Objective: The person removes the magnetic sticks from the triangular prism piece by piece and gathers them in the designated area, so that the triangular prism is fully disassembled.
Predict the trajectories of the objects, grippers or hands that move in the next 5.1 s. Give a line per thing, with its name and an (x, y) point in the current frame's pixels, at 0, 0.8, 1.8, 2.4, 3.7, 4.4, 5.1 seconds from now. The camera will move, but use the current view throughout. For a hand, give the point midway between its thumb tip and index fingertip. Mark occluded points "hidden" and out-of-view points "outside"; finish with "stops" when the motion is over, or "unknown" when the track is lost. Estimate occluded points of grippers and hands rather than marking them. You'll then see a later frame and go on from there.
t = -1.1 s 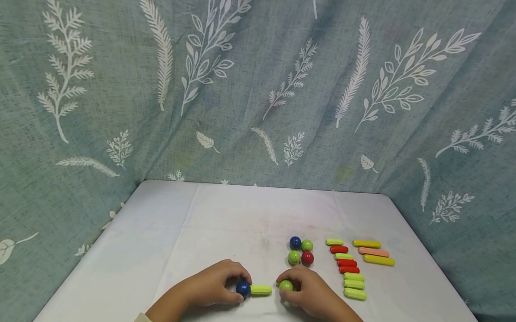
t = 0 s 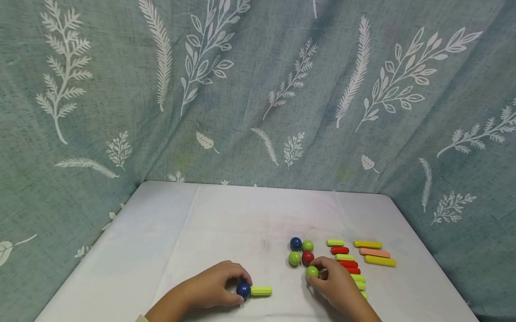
blue magnetic ball: (244, 290) (244, 290) (248, 295) (248, 296) (244, 292) (244, 291) (256, 285)
short lime-green magnetic stick: (261, 291) (261, 291) (267, 297) (266, 299) (321, 289) (359, 301) (359, 304)
left hand: (237, 293) (238, 292) (242, 297) (242, 296) (237, 293) (238, 293) (251, 286)
right hand: (297, 272) (298, 272) (261, 298) (262, 299) (314, 289) (354, 301) (351, 295)

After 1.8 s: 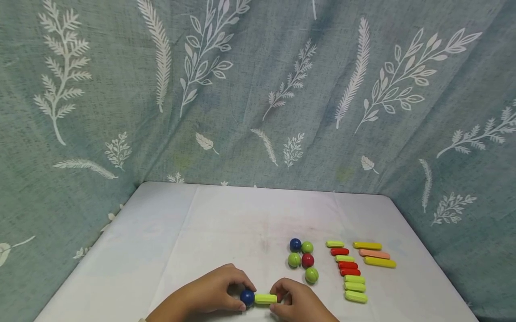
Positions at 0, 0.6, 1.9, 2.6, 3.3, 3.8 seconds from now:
blue magnetic ball: (248, 297) (247, 298) (243, 293) (244, 293) (255, 287) hidden
short lime-green magnetic stick: (266, 299) (265, 301) (321, 291) (360, 303) stops
left hand: (241, 299) (241, 298) (237, 294) (238, 295) (251, 287) unknown
right hand: (260, 300) (261, 301) (314, 290) (354, 302) (351, 296) unknown

